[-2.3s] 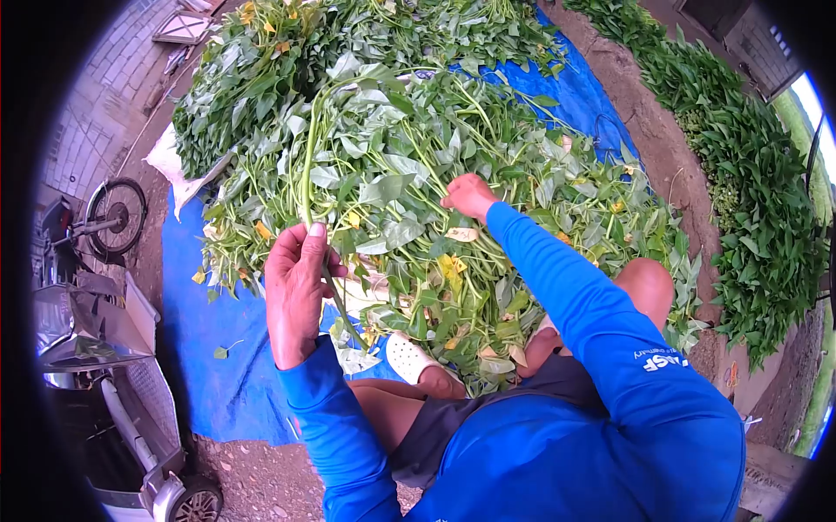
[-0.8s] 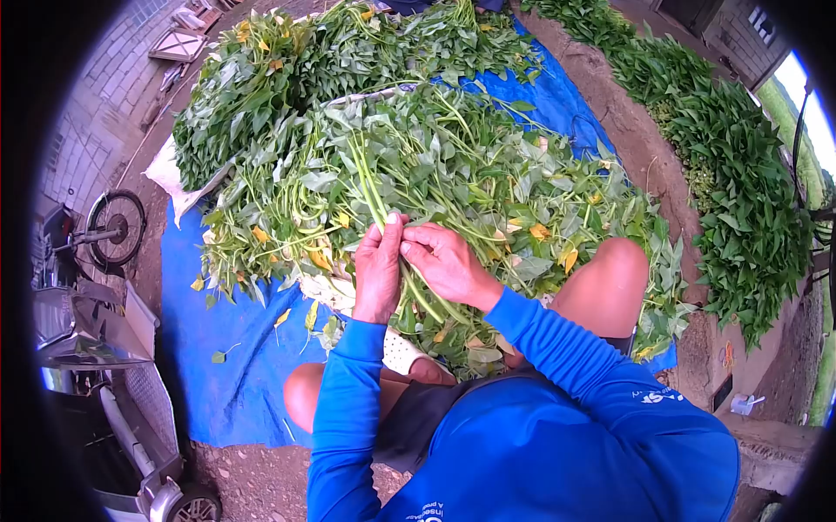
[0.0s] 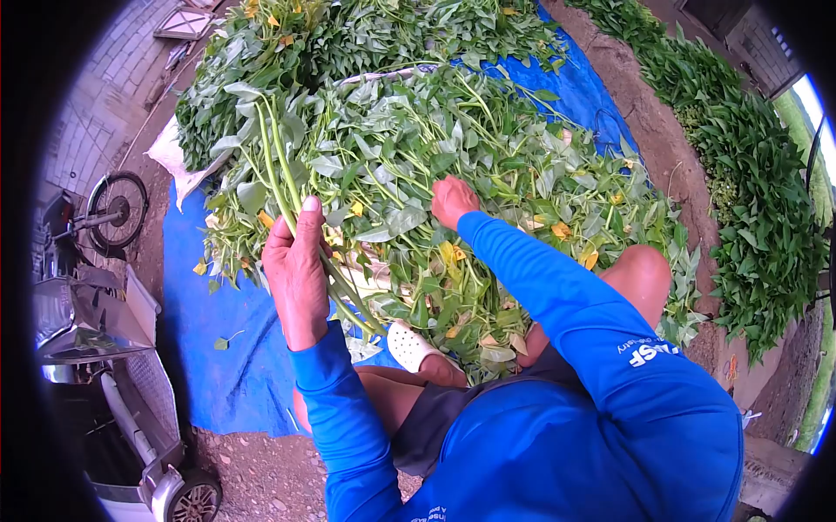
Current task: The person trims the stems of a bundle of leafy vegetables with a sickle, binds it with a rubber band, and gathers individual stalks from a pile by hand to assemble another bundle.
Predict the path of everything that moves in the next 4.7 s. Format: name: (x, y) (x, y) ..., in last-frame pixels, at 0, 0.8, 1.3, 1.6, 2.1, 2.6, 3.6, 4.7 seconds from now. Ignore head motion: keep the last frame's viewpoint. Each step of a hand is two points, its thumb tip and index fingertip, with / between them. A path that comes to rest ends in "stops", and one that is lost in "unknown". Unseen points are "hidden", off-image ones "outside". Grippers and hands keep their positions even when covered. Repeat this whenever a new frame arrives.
bundle of leafy green stalks: (287, 202) (407, 171) (394, 206) (320, 214) (298, 211) (271, 218) (364, 258) (372, 266)
leafy green stalk: hidden hidden hidden hidden (440, 185) (439, 184) (464, 208) hidden
left hand: (312, 201)/(322, 221) (431, 215)/(431, 218) (421, 216)/(422, 229) (339, 203)/(347, 223) (325, 200)/(330, 223) (297, 211)/(306, 226) (396, 263)/(397, 272) (402, 276)/(406, 281)
right hand: (437, 196)/(438, 193) (427, 165)/(431, 164) (425, 268)/(437, 268) (510, 228)/(508, 234) (454, 208)/(459, 202) (442, 195)/(444, 196) (476, 237)/(475, 222) (478, 214)/(476, 212)

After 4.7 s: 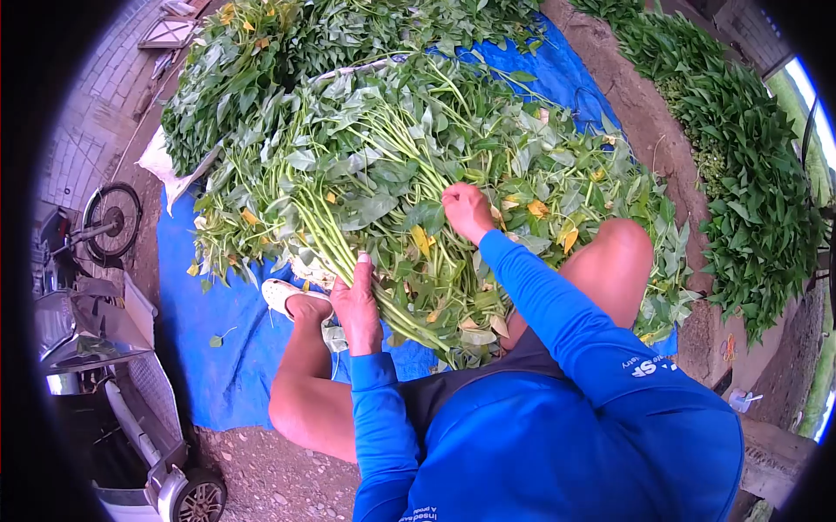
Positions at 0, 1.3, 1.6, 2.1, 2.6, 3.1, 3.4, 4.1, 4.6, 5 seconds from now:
bundle of leafy green stalks: (334, 251) (332, 253) (332, 251) (366, 252) (334, 266) (334, 253) (329, 259) (363, 263) (332, 262) (319, 261)
leafy green stalk: hidden (500, 59) (489, 60) (380, 241) hidden hidden hidden hidden hidden hidden
leafy green stalk: hidden hidden hidden hidden hidden (426, 140) (428, 114) (385, 261) hidden hidden
left hand: (364, 259)/(368, 264) (358, 264)/(362, 270) (363, 263)/(365, 270) (389, 265)/(396, 263) (363, 269)/(367, 274) (366, 260)/(368, 266) (361, 265)/(364, 270) (387, 269)/(392, 269) (362, 264)/(365, 270) (350, 264)/(354, 269)
right hand: (446, 196)/(444, 193) (535, 57)/(536, 59) (535, 99)/(532, 93) (410, 278)/(405, 260) (463, 183)/(461, 181) (453, 162)/(459, 159) (468, 168)/(468, 157) (425, 295)/(419, 280) (428, 184)/(431, 181) (407, 172)/(408, 170)

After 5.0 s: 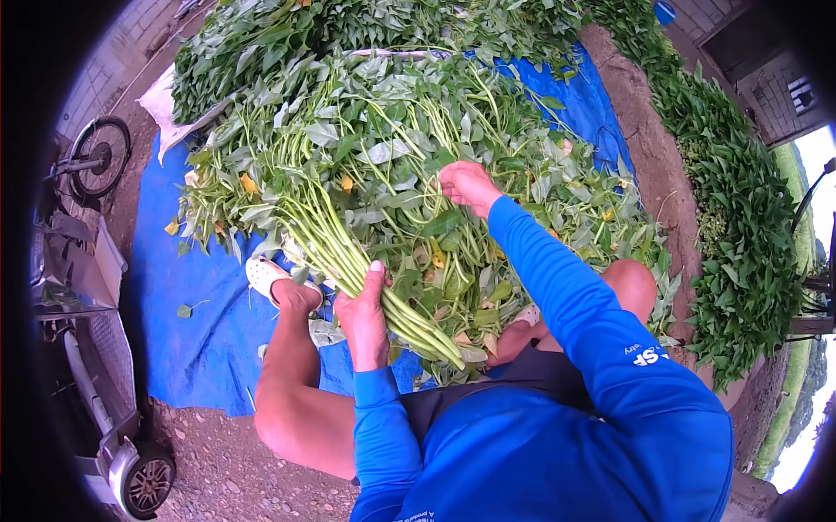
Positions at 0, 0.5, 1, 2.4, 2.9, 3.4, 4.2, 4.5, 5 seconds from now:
bundle of leafy green stalks: (340, 254) (332, 256) (333, 259) (385, 272) (376, 267) (383, 273) (334, 263) (319, 266) (275, 266)
leafy green stalk: hidden (425, 133) (466, 116) hidden hidden hidden hidden hidden hidden
short stem piece with leaf: hidden hidden hidden hidden hidden hidden hidden (478, 356) (494, 368)
left hand: (376, 265)/(377, 271) (367, 267)/(366, 268) (371, 271)/(373, 276) (411, 282)/(405, 275) (405, 290)/(398, 280) (410, 298)/(409, 280) (350, 262)/(356, 260) (332, 260)/(341, 261) (248, 248)/(270, 250)
right hand: (440, 176)/(440, 173) (448, 161)/(459, 144) (498, 122)/(488, 123) (438, 326)/(430, 305) (480, 295)/(478, 288) (465, 288)/(466, 284) (480, 349)/(476, 338) (475, 368)/(467, 361) (474, 376)/(473, 363)

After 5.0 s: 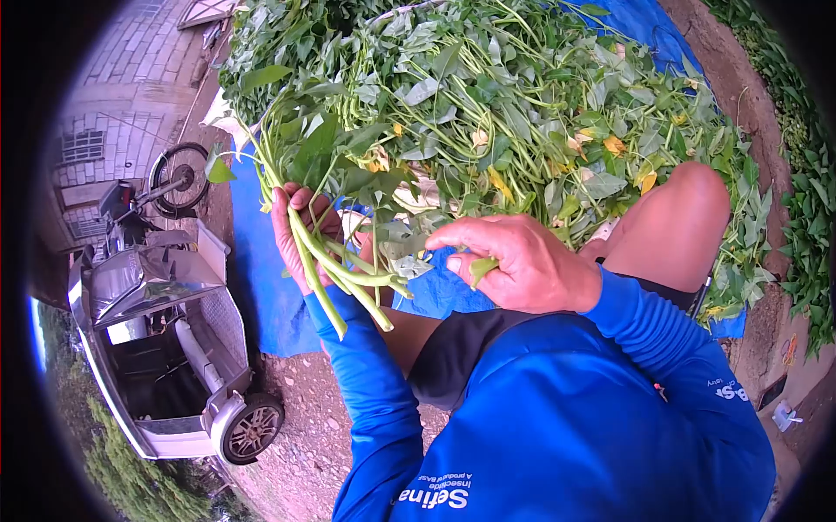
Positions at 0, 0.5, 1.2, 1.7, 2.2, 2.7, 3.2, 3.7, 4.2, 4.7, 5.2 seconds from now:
bundle of leafy green stalks: (294, 202) (300, 195) (314, 209) (312, 207) (325, 202) (352, 174) (353, 184) (352, 187) (338, 188) (350, 188) (350, 195)
leafy green stalk: hidden hidden hidden (427, 126) (424, 107) (381, 122) hidden hidden hidden hidden hidden
short stem piece with leaf: (481, 268) (494, 301) (575, 117) hidden hidden hidden hidden hidden hidden hidden hidden
left hand: (272, 195)/(287, 192) (276, 174)/(287, 173) (294, 186)/(301, 185) (331, 198)/(332, 200) (349, 195)/(349, 194) (387, 182)/(389, 178) (373, 182)/(375, 176) (369, 184)/(375, 179) (358, 178)/(354, 174) (355, 179)/(365, 177) (354, 182)/(361, 179)
right hand: (456, 275)/(456, 261) (463, 298)/(473, 289) (564, 115)/(570, 110) (445, 143)/(450, 140) (443, 121)/(444, 119) (420, 150)/(419, 139) (447, 126)/(441, 119) (466, 219)/(452, 205) (504, 274)/(518, 270) (443, 237)/(431, 210) (423, 222)/(424, 228)

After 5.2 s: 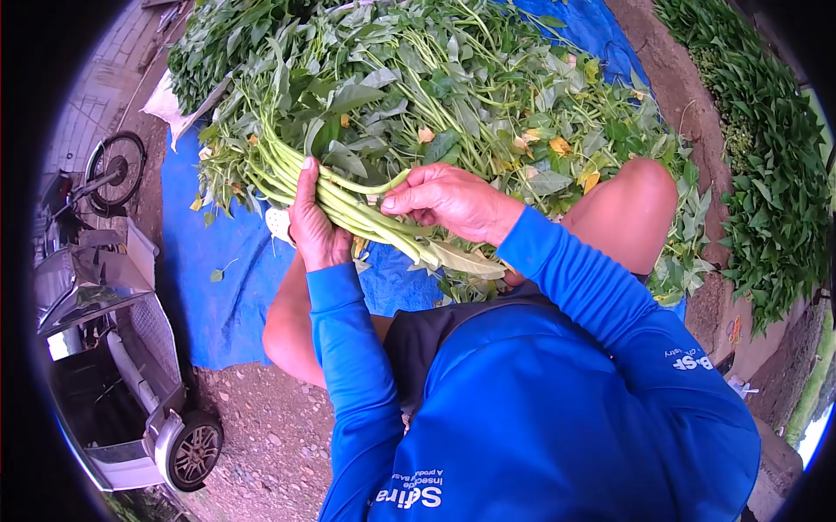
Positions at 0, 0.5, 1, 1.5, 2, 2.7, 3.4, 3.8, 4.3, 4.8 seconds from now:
bundle of leafy green stalks: (300, 176) (324, 150) (461, 213) (414, 149) (302, 160) (334, 171) (345, 175) (343, 174) (349, 172) (328, 189)
left hand: (307, 162)/(314, 160) (353, 174)/(348, 163) (466, 266)/(467, 242) (437, 175)/(392, 151) (345, 172)/(350, 178) (367, 174)/(378, 186) (372, 177)/(382, 180) (369, 174)/(382, 176) (375, 174)/(393, 175) (346, 179)/(361, 185)
right hand: (385, 204)/(384, 212) (644, 64)/(645, 47) (488, 197)/(466, 184) (428, 127)/(411, 119) (441, 64)/(442, 64) (441, 126)/(448, 120) (385, 190)/(384, 187) (392, 209)/(393, 206) (390, 206)/(392, 201) (459, 178)/(451, 175)

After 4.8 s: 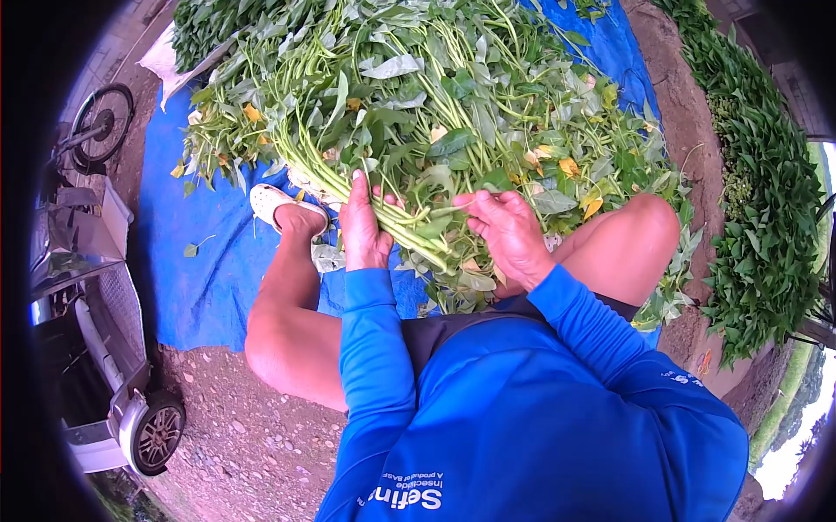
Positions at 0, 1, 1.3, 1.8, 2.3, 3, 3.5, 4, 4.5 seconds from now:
bundle of leafy green stalks: (333, 180) (330, 155) (338, 162) (336, 164) (340, 166) (328, 170) (336, 171) (338, 161) (354, 166)
leafy green stalk: hidden hidden (461, 120) (472, 88) (448, 44) hidden hidden hidden hidden
leafy green stalk: hidden hidden hidden hidden hidden hidden (467, 113) (497, 44) (386, 140)
left hand: (356, 171)/(369, 180) (362, 153)/(370, 164) (371, 163)/(377, 179) (374, 170)/(382, 188) (377, 169)/(385, 186) (374, 179)/(371, 185) (380, 176)/(379, 182) (385, 176)/(381, 180) (390, 169)/(400, 181)
right hand: (484, 193)/(476, 189) (477, 159)/(478, 158) (470, 153)/(473, 144) (494, 116)/(486, 113) (519, 123)/(508, 97) (490, 143)/(488, 141) (482, 134)/(488, 124) (536, 98)/(533, 90) (450, 208)/(452, 188)

